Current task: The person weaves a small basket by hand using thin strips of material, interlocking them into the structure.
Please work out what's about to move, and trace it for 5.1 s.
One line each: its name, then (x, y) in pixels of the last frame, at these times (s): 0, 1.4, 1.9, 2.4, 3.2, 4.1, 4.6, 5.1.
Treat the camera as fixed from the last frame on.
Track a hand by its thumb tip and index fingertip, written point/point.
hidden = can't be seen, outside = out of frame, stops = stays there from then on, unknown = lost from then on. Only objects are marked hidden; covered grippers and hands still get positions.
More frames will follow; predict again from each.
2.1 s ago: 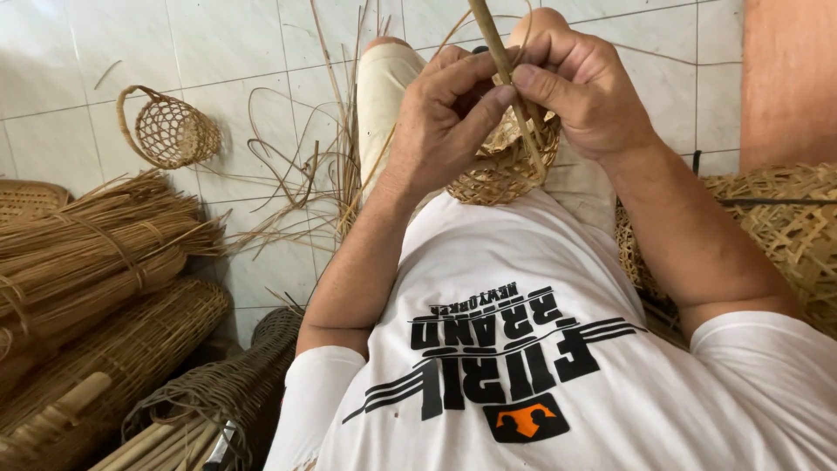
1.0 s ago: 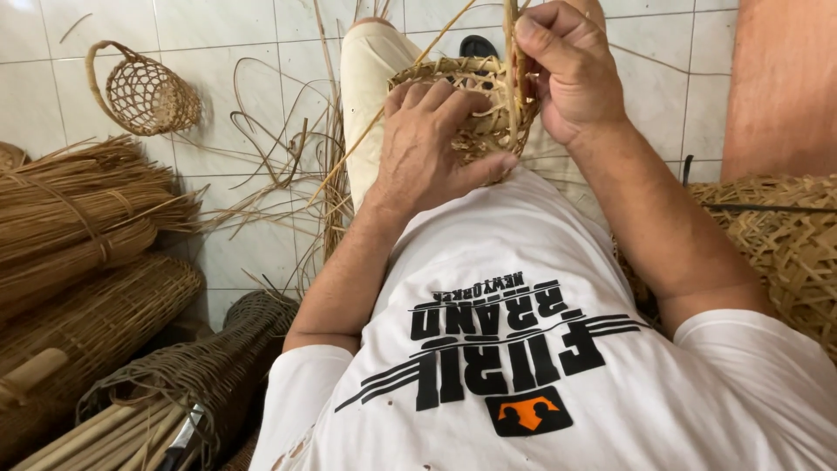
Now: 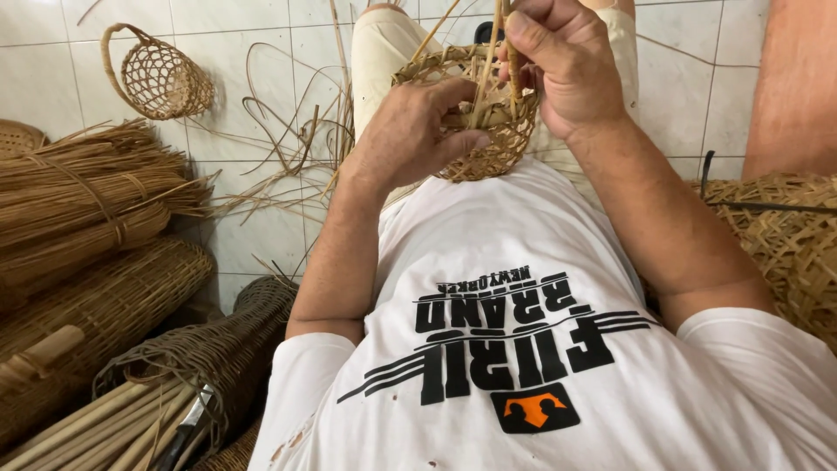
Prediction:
small woven basket with unfinished cane handle: (473, 115) (469, 108) (466, 111) (464, 112) (466, 111) (465, 111) (451, 112) (438, 121)
long thin weaving strip: (432, 37) outside outside outside outside outside hidden hidden
left hand: (494, 139)/(471, 112) (476, 132)/(468, 89) (478, 134)/(469, 88) (483, 134)/(464, 91) (484, 135)/(466, 91) (448, 66)/(443, 47) unknown
right hand: (510, 19)/(506, 22) (492, 10)/(491, 12) (492, 16)/(490, 16) (496, 23)/(495, 22) (497, 23)/(496, 22) (494, 26)/(495, 25) (479, 40)/(481, 35) (460, 66)/(453, 52)

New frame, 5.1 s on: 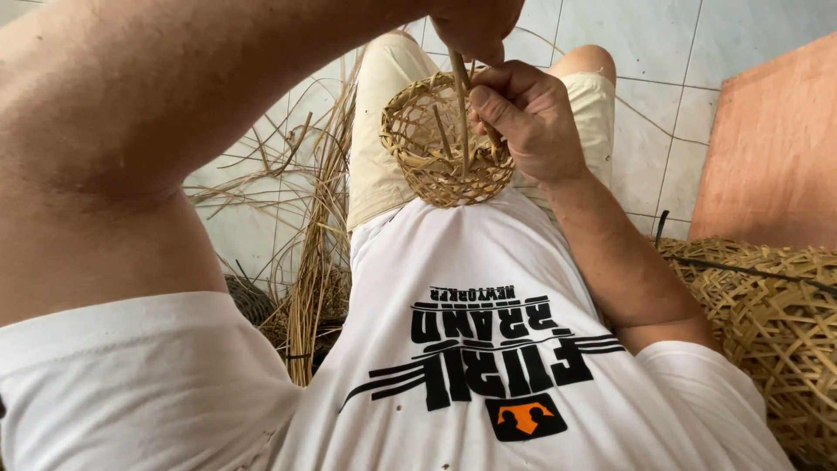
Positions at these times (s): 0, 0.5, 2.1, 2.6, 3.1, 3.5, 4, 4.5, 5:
small woven basket with unfinished cane handle: (447, 141) (453, 144) (493, 140) (489, 145) (541, 98) (506, 132) (506, 104) (507, 112) (508, 130)
long thin weaving strip: hidden hidden (398, 21) (370, 40) (458, 38) (526, 35) (461, 24) (414, 43) hidden
right hand: (476, 97)/(470, 85) (484, 90)/(484, 109) (550, 35)/(551, 52) (488, 50)/(491, 66) (622, 6)/(617, 32) (561, 38)/(555, 59) (552, 50)/(550, 67) (562, 58)/(560, 76) (540, 63)/(544, 81)

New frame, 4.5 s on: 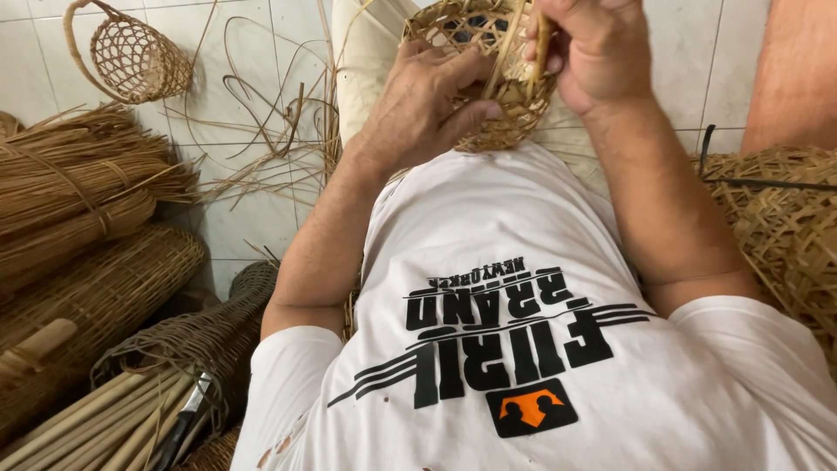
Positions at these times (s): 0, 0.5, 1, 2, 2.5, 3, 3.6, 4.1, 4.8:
small woven basket with unfinished cane handle: (481, 76) (488, 95) (489, 95) (485, 90) (472, 66) (464, 78) (457, 80) (457, 75) (464, 83)
long thin weaving strip: (358, 13) hidden hidden (358, 17) (402, 68) (400, 56) (398, 63) (405, 49) (409, 56)
left hand: (504, 112)/(481, 87) (492, 96)/(487, 36) (498, 80)/(489, 91) (508, 96)/(492, 83) (490, 114)/(470, 111) (480, 94)/(465, 117) (474, 75)/(480, 109) (497, 107)/(478, 117) (493, 107)/(470, 115)
right hand: outside/(541, 16) (515, 2)/(524, 25) (527, 19)/(523, 32) (526, 3)/(528, 33) (514, 61)/(510, 68) (495, 49)/(499, 57) (496, 48)/(499, 63) (502, 43)/(504, 56) (498, 46)/(501, 64)

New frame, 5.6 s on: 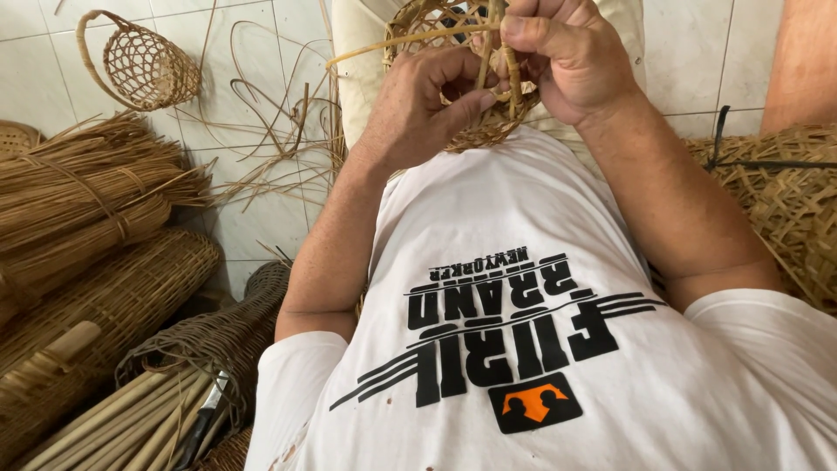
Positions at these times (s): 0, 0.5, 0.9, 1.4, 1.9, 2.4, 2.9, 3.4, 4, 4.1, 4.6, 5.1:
small woven basket with unfinished cane handle: (463, 73) (463, 69) (473, 69) (471, 70) (471, 76) (473, 78) (473, 78) (471, 69) (452, 50) stops
long thin weaving strip: (405, 39) (409, 34) (406, 36) (407, 38) (352, 26) (340, 28) (361, 26) (407, 17) (405, 50) (401, 54) (397, 63) (395, 72)
left hand: (499, 93)/(469, 100) (497, 103)/(477, 58) (474, 37)/(479, 24) (476, 66)/(466, 54) (488, 114)/(463, 91) (490, 108)/(473, 89) (475, 112)/(459, 93) (501, 103)/(473, 107) (483, 115)/(476, 104) (486, 109)/(477, 105) (474, 74)/(465, 115) (466, 79)/(475, 91)
right hand: (505, 26)/(509, 47) (506, 23)/(507, 45) (501, 27)/(503, 45) (508, 20)/(513, 42) (513, 20)/(520, 26) (513, 17)/(528, 27) (512, 25)/(517, 29) (514, 19)/(518, 31) (509, 54)/(509, 56) (508, 48)/(510, 52) (503, 58)/(508, 62) (493, 65)/(501, 74)

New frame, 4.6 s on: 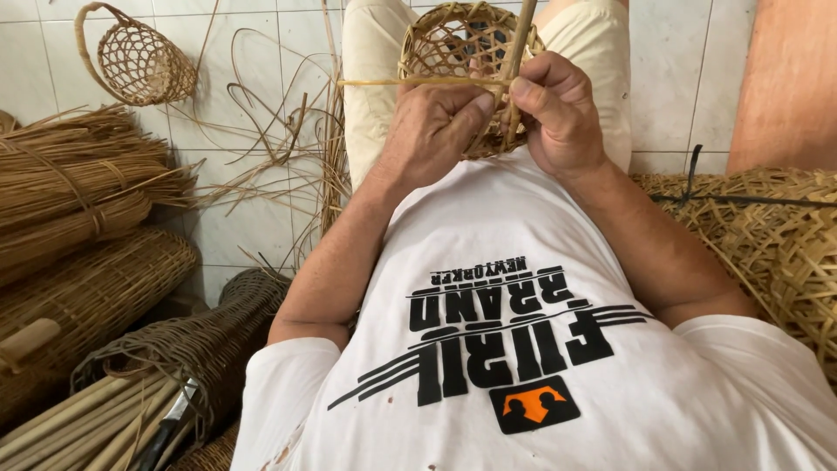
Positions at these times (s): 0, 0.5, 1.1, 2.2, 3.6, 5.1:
small woven basket with unfinished cane handle: (471, 79) (469, 74) (467, 71) (481, 76) (451, 105) (462, 103)
long thin weaving strip: (416, 81) (414, 88) (420, 63) (407, 69) (564, 62) (552, 57)
left hand: (491, 96)/(478, 133) (482, 100)/(488, 112) (493, 108)/(489, 102) (502, 77)/(491, 126) (521, 119)/(552, 98) (495, 120)/(483, 112)
right hand: (515, 85)/(518, 88) (507, 90)/(512, 98) (513, 77)/(517, 88) (538, 99)/(532, 75) (574, 119)/(613, 122) (567, 107)/(524, 120)

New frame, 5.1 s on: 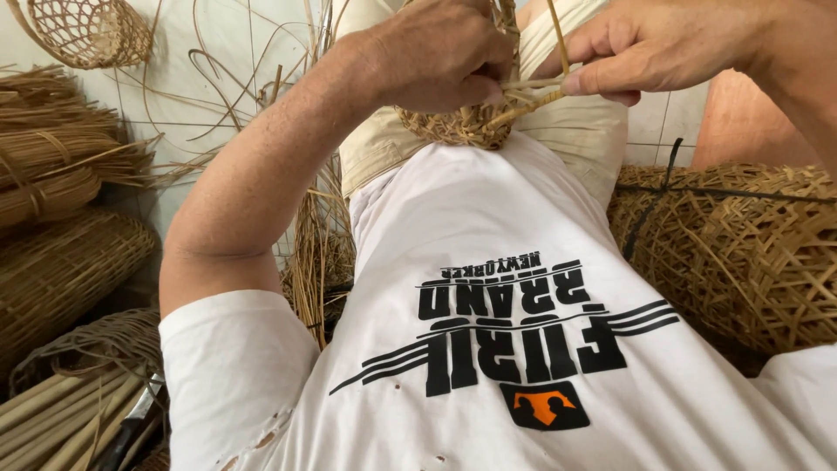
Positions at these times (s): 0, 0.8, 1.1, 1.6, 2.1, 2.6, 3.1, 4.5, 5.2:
small woven basket with unfinished cane handle: (460, 76) (480, 71) (480, 70) (483, 68) (485, 69) (478, 65) (472, 66) (451, 67) (452, 68)
long thin weaving strip: (557, 31) (543, 28) (535, 16) (500, 9) (495, 9) outside outside (375, 6) (369, 10)
left hand: (495, 96)/(482, 87) (510, 107)/(489, 103) (513, 97)/(490, 107) (508, 116)/(504, 106) (500, 136)/(492, 119) (537, 119)/(527, 87) (520, 116)/(530, 84) (533, 93)/(540, 82) (521, 112)/(536, 70)
right hand: (570, 86)/(523, 98) (565, 98)/(621, 95) (561, 98)/(608, 103) (571, 100)/(528, 108) (567, 106)/(526, 120) (560, 101)/(522, 117) (553, 104)/(586, 114) (534, 85)/(581, 80) (556, 92)/(583, 91)

